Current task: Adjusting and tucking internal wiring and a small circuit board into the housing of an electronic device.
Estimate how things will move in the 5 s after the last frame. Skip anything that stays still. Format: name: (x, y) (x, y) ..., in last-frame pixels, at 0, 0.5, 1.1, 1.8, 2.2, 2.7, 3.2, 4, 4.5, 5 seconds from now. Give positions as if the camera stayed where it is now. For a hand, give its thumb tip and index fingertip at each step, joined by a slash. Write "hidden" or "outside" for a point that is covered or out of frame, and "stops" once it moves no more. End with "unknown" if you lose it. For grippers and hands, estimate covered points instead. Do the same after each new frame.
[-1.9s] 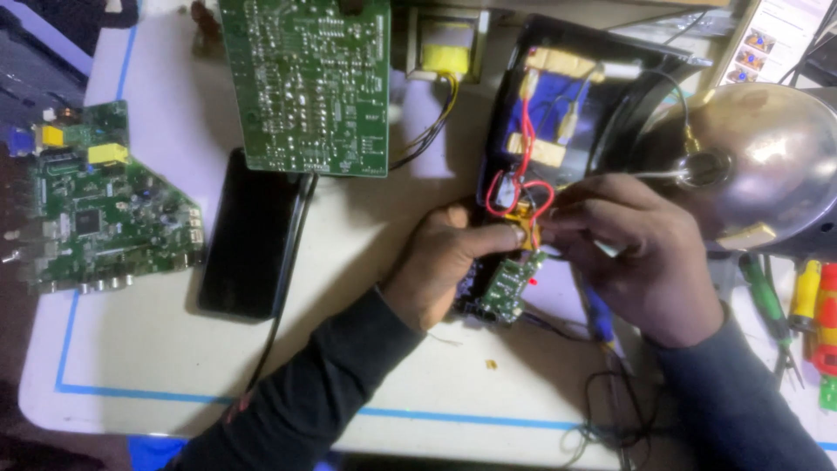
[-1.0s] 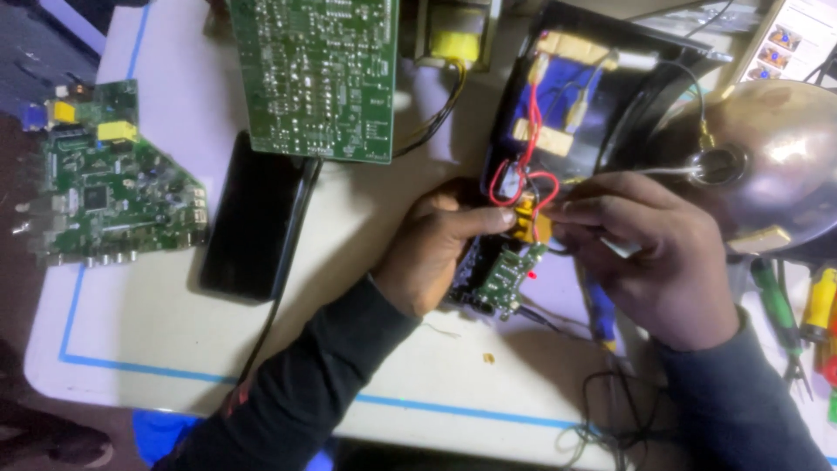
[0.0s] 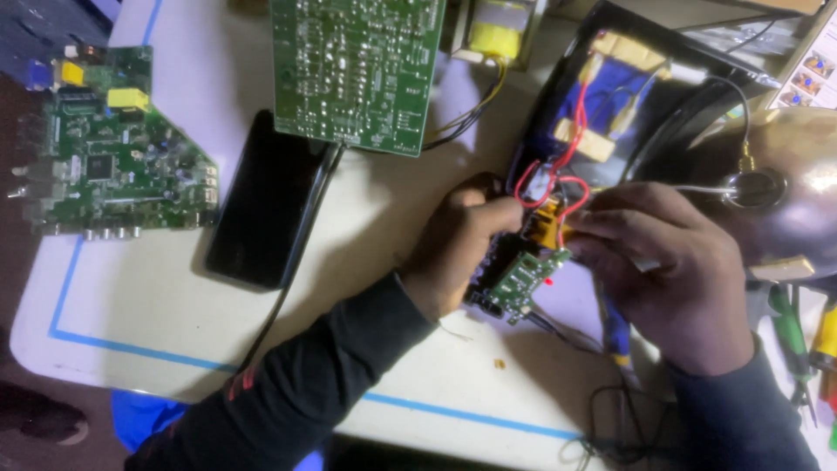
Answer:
left hand: (516, 215)/(499, 223) (519, 227)/(505, 220) (524, 228)/(527, 207) (495, 212)/(511, 223) (478, 212)/(474, 215) (541, 234)/(554, 209) (547, 238)/(553, 214) (550, 235)/(561, 224) (555, 231)/(559, 225) (548, 243)/(568, 212)
right hand: (565, 240)/(568, 228) (567, 244)/(566, 228) (586, 244)/(575, 215) (589, 234)/(585, 218) (589, 238)/(575, 220) (577, 233)/(577, 217) (569, 225)/(572, 220) (572, 225)/(582, 227) (573, 226)/(579, 225) (574, 240)/(583, 229)

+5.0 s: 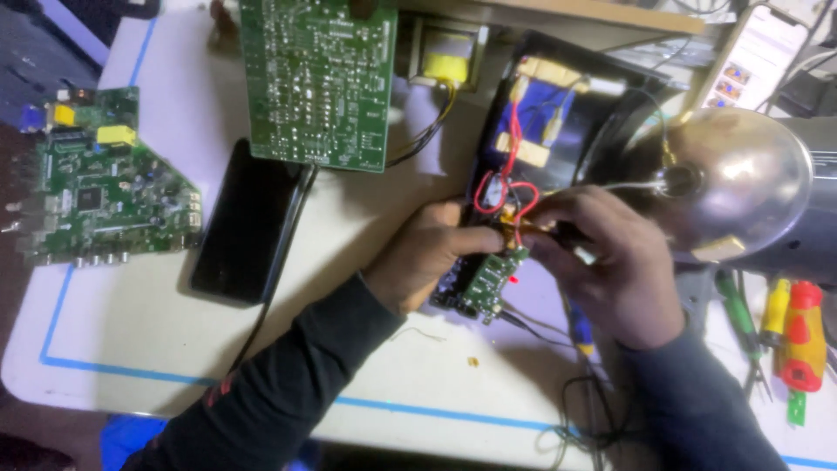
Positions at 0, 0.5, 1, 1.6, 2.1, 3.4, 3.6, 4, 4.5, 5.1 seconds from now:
left hand: (508, 244)/(526, 215) (481, 240)/(489, 228) (486, 217)/(492, 221) (489, 221)/(491, 228) (488, 226)/(502, 223) (483, 243)/(500, 234) (501, 238)/(515, 224) (505, 250)/(518, 230) (511, 241)/(515, 243) (517, 241)/(526, 232)

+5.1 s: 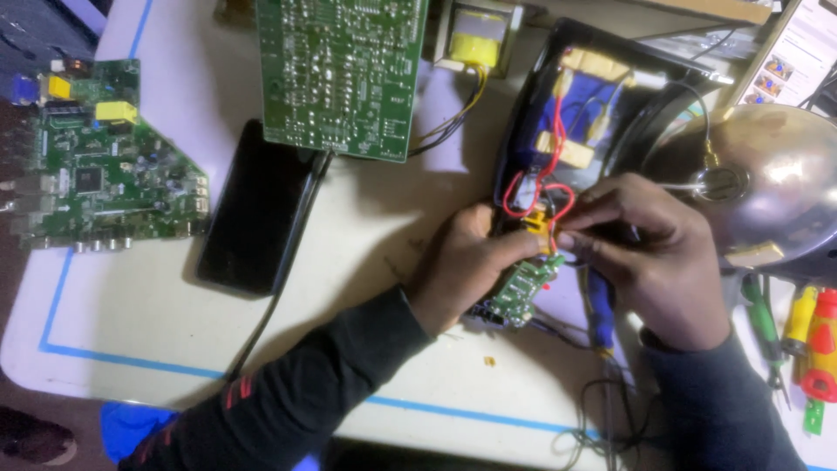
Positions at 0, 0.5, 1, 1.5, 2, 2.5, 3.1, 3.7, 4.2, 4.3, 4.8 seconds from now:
left hand: (549, 240)/(557, 230) (508, 248)/(514, 238) (509, 239)/(510, 241) (518, 236)/(518, 241) (528, 233)/(540, 237) (512, 239)/(523, 243) (517, 228)/(519, 232) (511, 231)/(495, 241) (508, 236)/(505, 240) (505, 238)/(503, 237) (508, 240)/(531, 225)

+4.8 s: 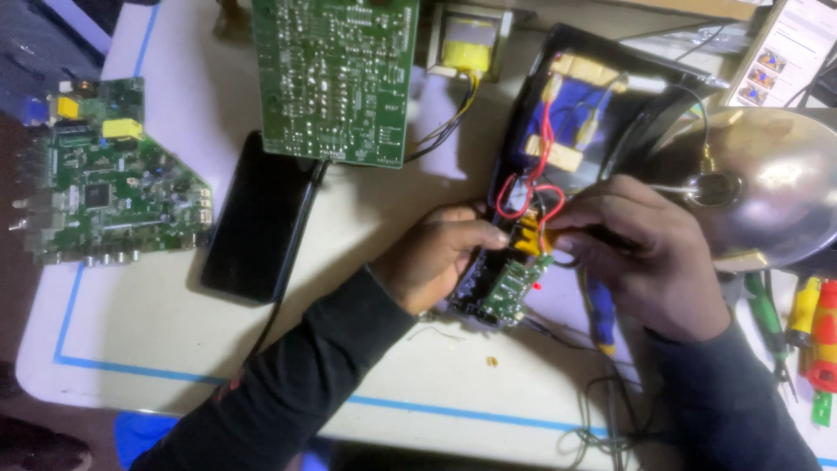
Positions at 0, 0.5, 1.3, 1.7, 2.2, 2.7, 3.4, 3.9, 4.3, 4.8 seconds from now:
small yellow circuit board: (534, 238) (556, 235) (551, 236) (552, 239) (546, 234) (543, 236) (543, 234) (543, 221) (543, 221) (553, 226)
left hand: (504, 240)/(527, 225) (515, 238)/(512, 235) (519, 236)/(521, 232) (516, 251)/(538, 218) (516, 252)/(540, 222) (514, 249)/(535, 220) (545, 247)/(560, 211) (554, 236)/(557, 220) (555, 233)/(556, 218) (548, 229)/(549, 224)
right hand: (555, 237)/(553, 229) (569, 257)/(562, 230) (570, 256)/(561, 218) (569, 261)/(556, 231) (584, 255)/(564, 237) (571, 247)/(555, 234) (558, 244)/(561, 238) (566, 239)/(562, 228) (567, 238)/(561, 224) (585, 241)/(560, 208)

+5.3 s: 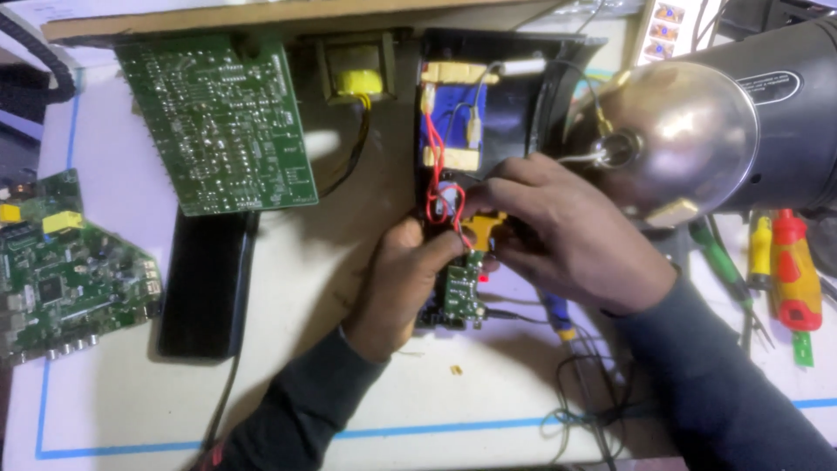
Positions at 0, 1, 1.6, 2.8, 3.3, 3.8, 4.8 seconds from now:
left hand: (474, 234)/(478, 210) (478, 239)/(483, 225) (484, 243)/(490, 228) (440, 237)/(469, 220) (443, 237)/(469, 221) (456, 258)/(472, 220) (466, 259)/(482, 219)
right hand: (495, 246)/(467, 215) (490, 249)/(480, 228) (494, 259)/(482, 234) (484, 258)/(489, 235) (500, 256)/(495, 218) (501, 262)/(501, 223) (489, 262)/(490, 223)

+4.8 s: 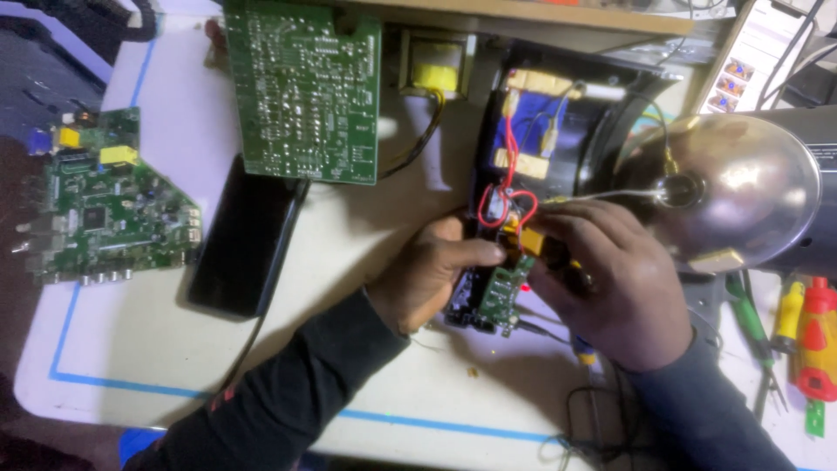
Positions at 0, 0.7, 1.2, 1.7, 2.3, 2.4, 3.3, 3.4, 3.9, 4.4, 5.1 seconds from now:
left hand: (504, 254)/(523, 221) (519, 241)/(530, 229) (529, 246)/(533, 227) (530, 244)/(528, 231) (526, 249)/(534, 228) (522, 246)/(534, 224) (526, 250)/(529, 240) (525, 252)/(529, 245) (486, 230)/(506, 215) (497, 232)/(509, 230) (490, 242)/(487, 239)
right hand: (528, 260)/(537, 223) (545, 249)/(539, 226) (543, 243)/(539, 224) (540, 242)/(536, 221) (532, 247)/(537, 235) (532, 245)/(537, 234) (536, 259)/(538, 234) stops

